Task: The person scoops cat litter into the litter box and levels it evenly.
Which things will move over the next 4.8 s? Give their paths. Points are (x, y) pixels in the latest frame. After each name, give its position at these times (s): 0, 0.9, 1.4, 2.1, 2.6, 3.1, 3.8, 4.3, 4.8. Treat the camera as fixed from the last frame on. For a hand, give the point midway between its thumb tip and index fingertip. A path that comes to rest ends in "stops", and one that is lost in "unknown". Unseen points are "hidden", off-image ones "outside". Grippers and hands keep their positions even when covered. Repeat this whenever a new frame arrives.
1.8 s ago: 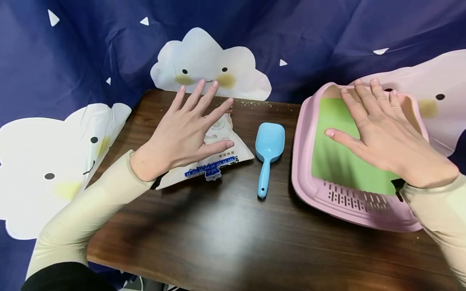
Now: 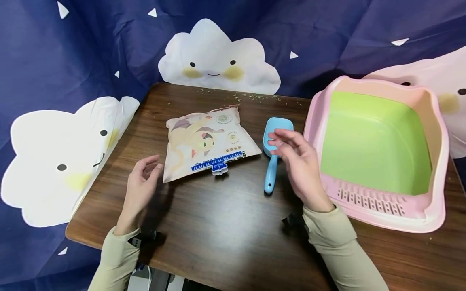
left hand: (166, 161) (172, 174) (176, 173) (181, 170) (185, 172) stops
right hand: (281, 137) (252, 156) (253, 157) (259, 154) (260, 150) (254, 152) (232, 161) (223, 169) (223, 169)

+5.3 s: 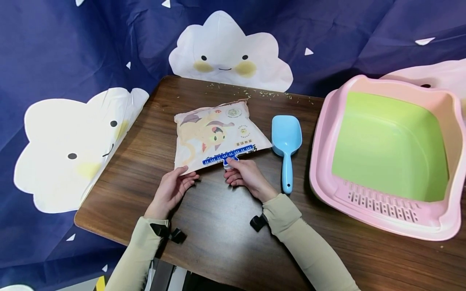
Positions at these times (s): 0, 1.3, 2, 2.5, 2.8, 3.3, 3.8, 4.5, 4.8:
blue sealing clip: (229, 156) (230, 157) (230, 158) (230, 159) (231, 160) (231, 162) (232, 164) (234, 166) (236, 166)
right hand: (232, 165) (233, 165) (233, 167) (234, 168) (234, 169) (236, 170) (237, 172) (239, 175) (241, 176)

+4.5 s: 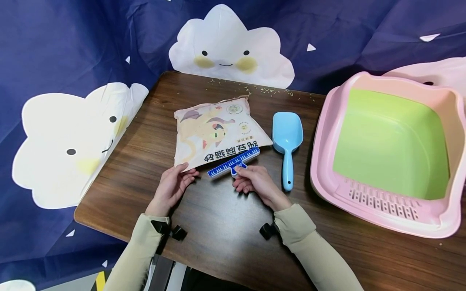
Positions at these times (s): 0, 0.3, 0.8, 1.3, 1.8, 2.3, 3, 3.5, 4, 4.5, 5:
blue sealing clip: (234, 163) (237, 163) (240, 163) (242, 164) (244, 164) (246, 168) (248, 170) (248, 172) stops
right hand: (240, 173) (242, 173) (245, 173) (247, 174) (248, 174) (252, 178) (256, 179) (257, 182) (257, 184) (258, 184) (262, 163)

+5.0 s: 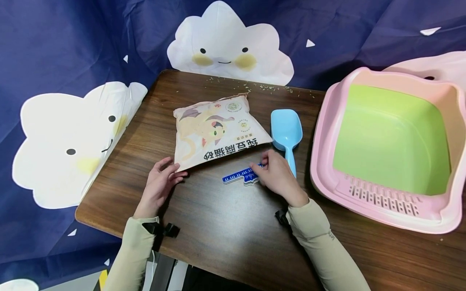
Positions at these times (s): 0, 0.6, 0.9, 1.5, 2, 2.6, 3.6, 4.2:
left hand: (181, 162) (191, 168) unknown
right hand: (261, 160) (269, 148) (268, 145) (269, 142) (269, 141) (270, 141) (272, 143) (273, 145)

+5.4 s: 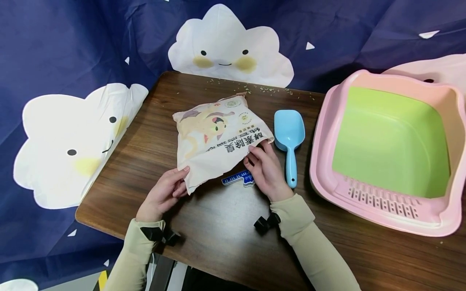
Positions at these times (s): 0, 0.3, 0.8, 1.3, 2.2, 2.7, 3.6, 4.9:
left hand: (194, 173) (195, 176) (190, 179) (217, 174) (215, 162) (213, 155) (217, 136) (207, 116)
right hand: (257, 142) (256, 151) (248, 152) (248, 151) (240, 146) (243, 147) (242, 155) (242, 160)

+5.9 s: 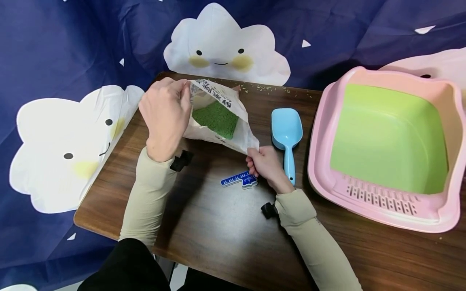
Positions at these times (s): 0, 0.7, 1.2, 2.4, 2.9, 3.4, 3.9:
cat litter bag: (218, 119) (224, 122) (225, 125) (230, 120) stops
left hand: (193, 84) (207, 93) (211, 97) (222, 101) (219, 105) (214, 115) (210, 112)
right hand: (253, 156) (256, 155) (251, 159) (258, 147) (258, 148) (269, 145) (284, 148)

